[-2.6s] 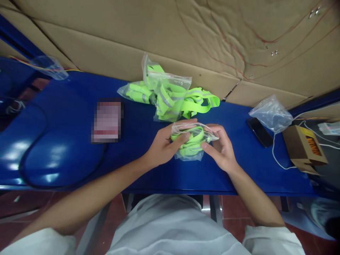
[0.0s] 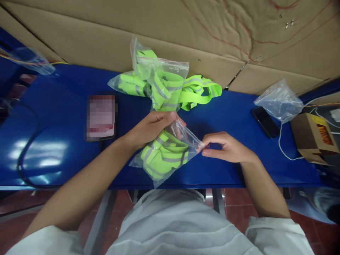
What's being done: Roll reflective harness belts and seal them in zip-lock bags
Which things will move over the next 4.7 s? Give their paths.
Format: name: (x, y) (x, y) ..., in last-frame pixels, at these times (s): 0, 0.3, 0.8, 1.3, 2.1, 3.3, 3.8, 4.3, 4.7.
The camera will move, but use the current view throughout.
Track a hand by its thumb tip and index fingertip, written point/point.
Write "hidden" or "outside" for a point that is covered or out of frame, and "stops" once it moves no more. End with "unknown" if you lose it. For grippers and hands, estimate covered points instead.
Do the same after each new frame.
zip-lock bag with rolled neon harness: (167, 152) (175, 152) (179, 150) (180, 146) (179, 147) (180, 150) (181, 154) (183, 160) (180, 158)
left hand: (180, 112)/(184, 126) (186, 118)/(189, 123) (185, 123)/(189, 118) (180, 115)/(182, 119) (182, 118)/(185, 120) (185, 122)/(185, 124) (189, 127)/(190, 128) (187, 130)/(192, 133) (190, 131)/(188, 133)
right hand: (200, 155)/(196, 152) (198, 141)/(203, 139) (206, 136)/(207, 135) (206, 132)/(209, 134) (202, 130)/(203, 132) (197, 133)/(198, 131) (194, 134)/(194, 132) (193, 135)/(193, 135) (192, 134)/(192, 135)

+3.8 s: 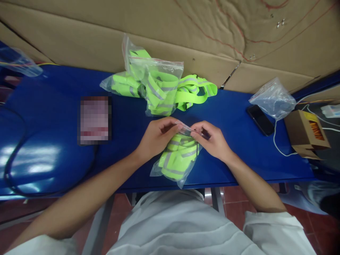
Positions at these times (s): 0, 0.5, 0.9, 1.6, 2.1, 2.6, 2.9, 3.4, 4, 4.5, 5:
zip-lock bag with rolled neon harness: (178, 155) (180, 161) (178, 159) (174, 148) (175, 142) (183, 135) (175, 132) (147, 133) stops
neon reflective harness belt with black buckle: (195, 91) (195, 91) (195, 91) (195, 91) (195, 91) (195, 91) (195, 91) (197, 87) (210, 124) (200, 138) (204, 143)
left hand: (186, 127)/(186, 129) (184, 131)/(188, 133) (186, 131)/(185, 133) (179, 120)/(179, 120) (173, 110)/(179, 114) (186, 136)/(182, 115) (178, 132)/(168, 110) (150, 132)/(122, 101) (194, 140)/(192, 118) (186, 155)/(199, 146) (190, 158)/(203, 149)
right hand: (191, 134)/(191, 132) (189, 135)/(190, 136) (189, 135)/(189, 135) (195, 130)/(196, 131) (199, 125)/(198, 125) (209, 116)/(205, 116) (216, 110)/(211, 105) (180, 99)/(182, 84) (208, 126)/(201, 121) (230, 159)/(213, 137) (204, 121)/(203, 113)

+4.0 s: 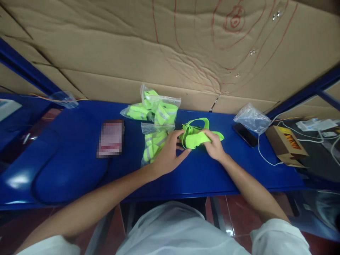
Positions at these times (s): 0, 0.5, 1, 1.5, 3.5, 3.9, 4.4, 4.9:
neon reflective harness belt with black buckle: (199, 136) (191, 145) (196, 151) (190, 153) (192, 143) (196, 127) (196, 127) (202, 134)
left hand: (189, 150)/(187, 133) (184, 164)/(194, 156) (186, 166)/(196, 156) (182, 152)/(190, 142) (199, 175)/(208, 172) (178, 123)/(183, 122) (206, 150)/(211, 141) (192, 141)/(194, 135)
right hand: (200, 139)/(194, 136) (215, 160)/(202, 146) (197, 136)/(196, 130) (203, 142)/(194, 139) (210, 131)/(211, 122) (217, 130)/(213, 129) (212, 125)/(211, 125) (205, 136)/(203, 129)

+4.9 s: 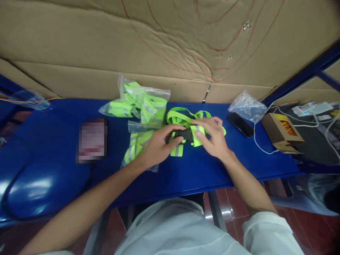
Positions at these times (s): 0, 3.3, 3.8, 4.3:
neon reflective harness belt with black buckle: (190, 130) hidden hidden (177, 153)

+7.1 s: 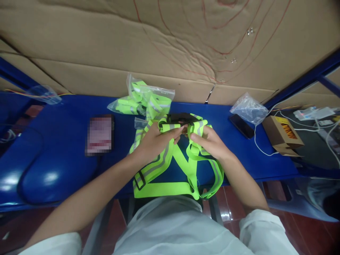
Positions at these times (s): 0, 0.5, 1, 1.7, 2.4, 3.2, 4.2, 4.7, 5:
neon reflective harness belt with black buckle: (181, 154) (184, 154) (183, 155) (177, 159) (189, 154) (192, 151) (187, 152) (185, 153) (181, 152)
left hand: (184, 127)/(179, 136) (187, 130)/(185, 133) (190, 137)/(184, 123) unknown
right hand: (189, 136)/(185, 131) (190, 131)/(196, 140) (190, 130)/(185, 137) (187, 141)/(183, 134) (190, 126)/(189, 125) (188, 139)/(196, 139) (190, 139)/(190, 131) (191, 128)/(184, 138) (182, 147)/(179, 130)

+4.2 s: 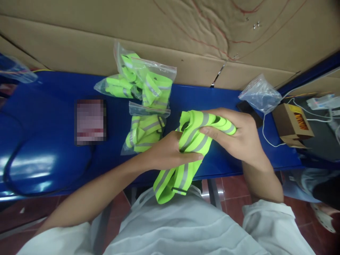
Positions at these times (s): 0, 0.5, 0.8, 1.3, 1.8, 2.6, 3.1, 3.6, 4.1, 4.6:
neon reflective harness belt with black buckle: (192, 145) (190, 146) (184, 144) (197, 136) (191, 137) (192, 136) (185, 142) (206, 125) (202, 119) (207, 113)
left hand: (204, 159)/(201, 151) (201, 157)/(202, 151) (198, 149)/(197, 145) (203, 153)/(204, 145) (191, 151)/(196, 152) (196, 152)/(199, 153) (196, 153)/(196, 147) (198, 151)/(200, 141) (193, 130)/(187, 112) (179, 125)/(178, 117)
right hand: (198, 131)/(196, 121) (198, 116)/(188, 128) (187, 139)/(182, 118) (190, 134)/(193, 107) (198, 129)/(194, 122) (199, 123)/(195, 123) (182, 142)/(182, 119) (219, 106)/(209, 111) (219, 104)/(211, 110) (221, 102)/(215, 106)

